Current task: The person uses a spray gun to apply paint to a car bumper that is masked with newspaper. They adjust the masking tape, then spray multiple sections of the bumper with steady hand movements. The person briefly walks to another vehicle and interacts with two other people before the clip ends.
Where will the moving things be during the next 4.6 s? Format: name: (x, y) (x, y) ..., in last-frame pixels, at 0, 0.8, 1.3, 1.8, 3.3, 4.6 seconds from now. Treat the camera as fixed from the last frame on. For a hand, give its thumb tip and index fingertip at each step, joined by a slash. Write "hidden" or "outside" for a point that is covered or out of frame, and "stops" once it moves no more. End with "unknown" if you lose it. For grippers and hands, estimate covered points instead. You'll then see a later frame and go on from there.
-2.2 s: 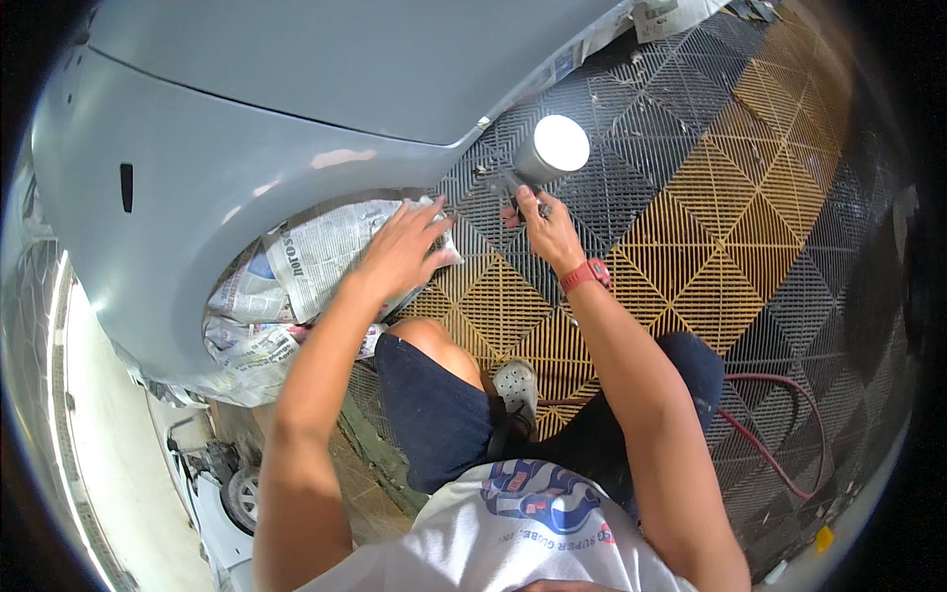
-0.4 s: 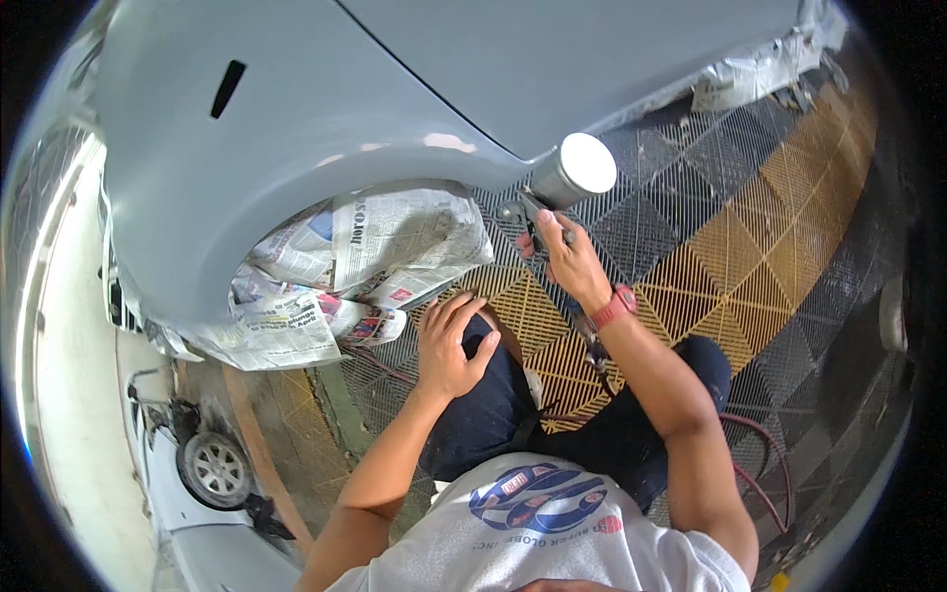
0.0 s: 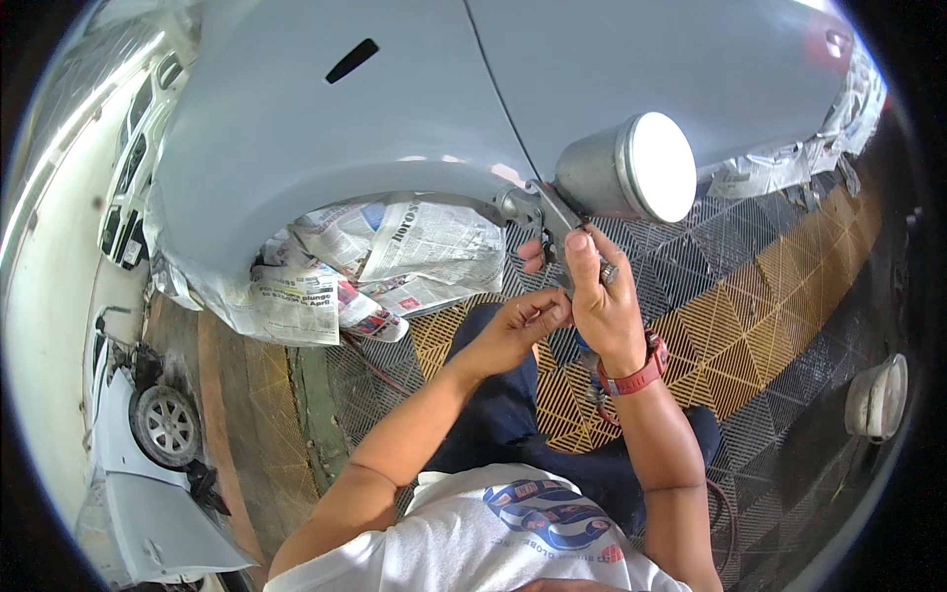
metal spray gun with paint cup and red air hose: (584, 195) (594, 191) (602, 249) (547, 301) (619, 234) (625, 236)
left hand: (563, 311)/(568, 323) (574, 315)/(572, 320) (559, 392)/(577, 398) (517, 436)/(528, 438) (483, 539)/(483, 521) unknown
right hand: (575, 228)/(538, 236) (572, 212)/(547, 235) (571, 245)/(554, 291) (500, 308)/(515, 331) (587, 243)/(588, 271) (582, 248)/(584, 266)

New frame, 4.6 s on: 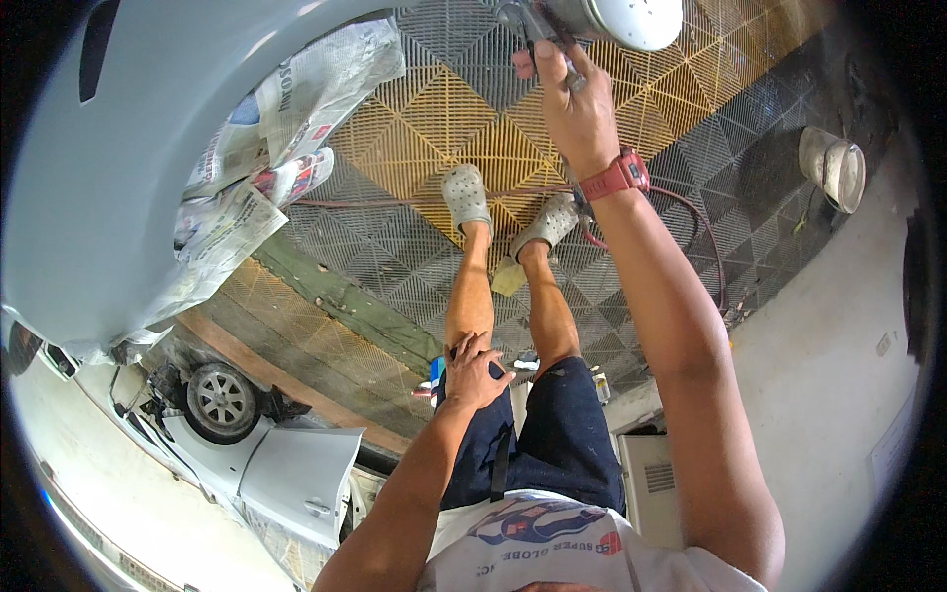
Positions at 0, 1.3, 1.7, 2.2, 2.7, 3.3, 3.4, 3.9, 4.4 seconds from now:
metal spray gun with paint cup and red air hose: (580, 21) (556, 32) (555, 33) (579, 18) (423, 81) (360, 58) (462, 1) outside (571, 31)
right hand: (535, 49)/(528, 51) (522, 88)/(513, 88) (503, 103)/(486, 116) (535, 80)/(511, 120) (336, 238)/(379, 218) (320, 198)/(360, 193) (397, 105)/(422, 91) (589, 13)/(542, 37) (571, 12)/(520, 32)

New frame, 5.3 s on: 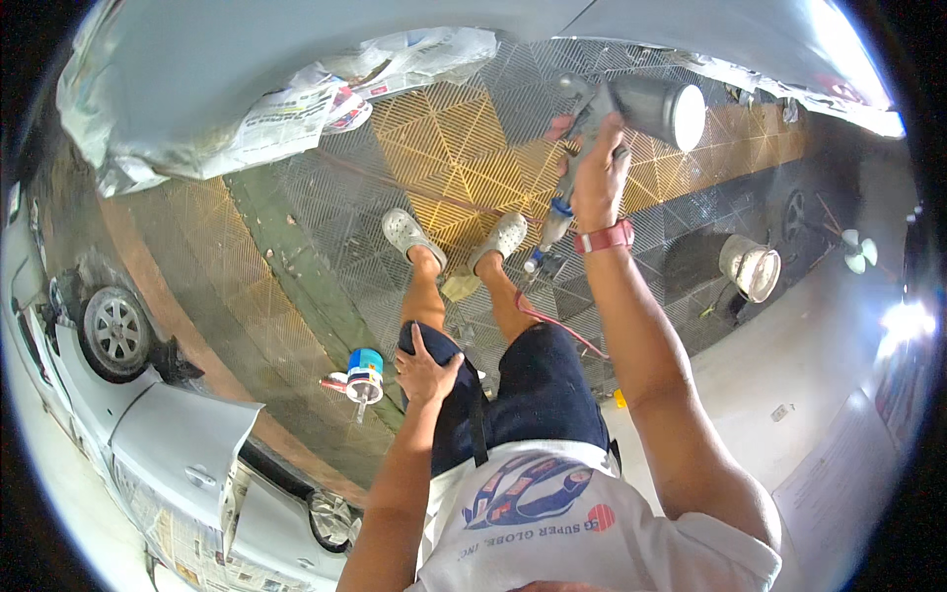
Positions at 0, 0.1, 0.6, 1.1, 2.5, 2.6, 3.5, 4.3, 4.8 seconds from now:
metal spray gun with paint cup and red air hose: (618, 110) (594, 114) (586, 135) (256, 155) (171, 149) (150, 159) (89, 145) (75, 117) hidden
left hand: (460, 357)/(410, 324) (450, 357)/(404, 329) (363, 363)/(358, 356) (316, 367)/(318, 361) (291, 358)/(294, 350) (290, 363)/(292, 355) (289, 347)/(293, 339) stops
right hand: (616, 109)/(576, 109) (592, 133)/(545, 131) (549, 126)/(525, 138) (233, 202)/(257, 194) (151, 214)/(182, 178) (134, 221)/(160, 180) (73, 194)/(113, 164) (61, 178)/(110, 148) unknown

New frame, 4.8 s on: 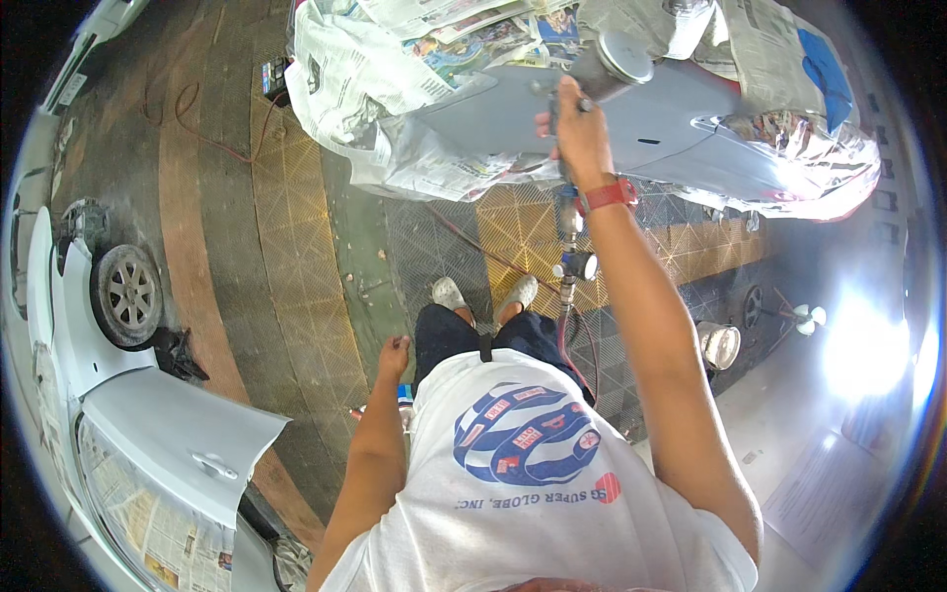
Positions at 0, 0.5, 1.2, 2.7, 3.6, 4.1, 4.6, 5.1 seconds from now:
metal spray gun with paint cup and red air hose: (589, 77) (631, 73) (767, 155) (727, 141) (756, 187) (661, 161) (509, 126) (693, 183)
left hand: (407, 335)/(399, 336) (404, 329)/(396, 328) (424, 311)/(413, 311) (438, 302)/(426, 301) (441, 313)/(426, 311) (443, 318)/(427, 316) (416, 351)/(405, 349) (436, 329)/(421, 325)
right hand: (560, 79)/(549, 91) (608, 68)/(592, 90) (761, 148)/(739, 154) (716, 144)/(692, 149) (748, 179)/(729, 182) (638, 174)/(627, 171) (497, 152)/(492, 143) (675, 189)/(661, 190)

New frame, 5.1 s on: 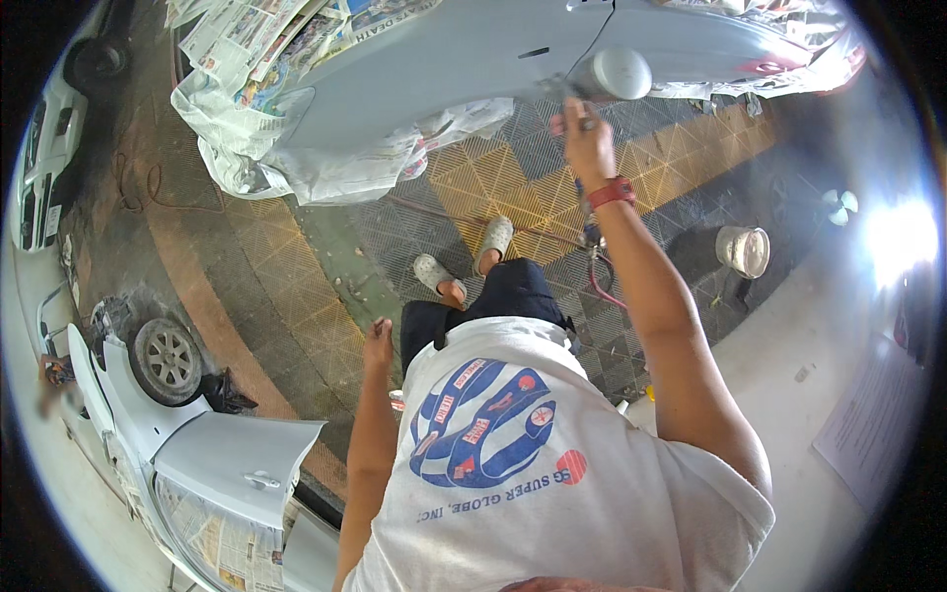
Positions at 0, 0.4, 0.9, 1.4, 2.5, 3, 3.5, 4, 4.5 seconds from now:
metal spray gun with paint cup and red air hose: (595, 83) (652, 90) (411, 133) (336, 151) (573, 120) (371, 174) (520, 135) (621, 122) (639, 117)
left hand: (388, 320)/(380, 318) (392, 317)/(383, 312) (390, 338)/(383, 337) (382, 377)/(377, 376) (405, 342)/(396, 337) (405, 339)/(396, 335) (405, 349)/(396, 345) (418, 312)/(408, 307) (427, 299)/(415, 292)
right hand: (566, 100)/(559, 106) (622, 89)/(613, 103) (391, 168)/(399, 153) (328, 180)/(340, 165) (539, 134)/(539, 142) (368, 198)/(376, 187) (499, 154)/(506, 152) (605, 123)/(587, 134) (619, 120)/(602, 129)

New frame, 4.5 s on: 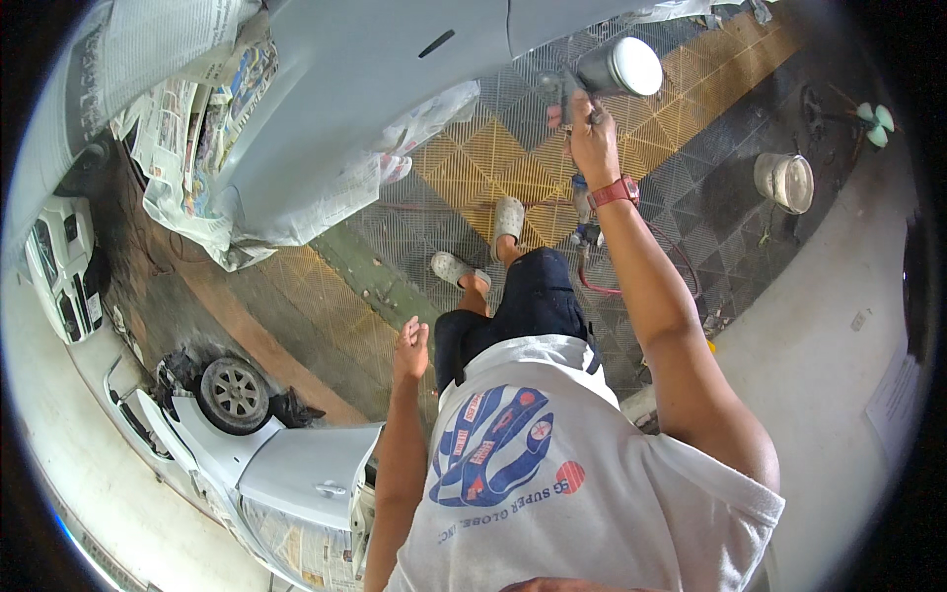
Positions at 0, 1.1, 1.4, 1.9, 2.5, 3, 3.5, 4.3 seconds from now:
metal spray gun with paint cup and red air hose: (601, 77) outside outside hidden hidden hidden outside hidden
left hand: (424, 325)/(415, 316) (455, 253)/(440, 252) (525, 248)/(507, 245) (501, 213)/(488, 216) (612, 245)/(597, 250) (615, 247)/(598, 250) (583, 282)/(570, 285) (615, 234)/(597, 240)
right hand: (572, 92)/(559, 104) (658, 1)/(625, 30) outside unknown

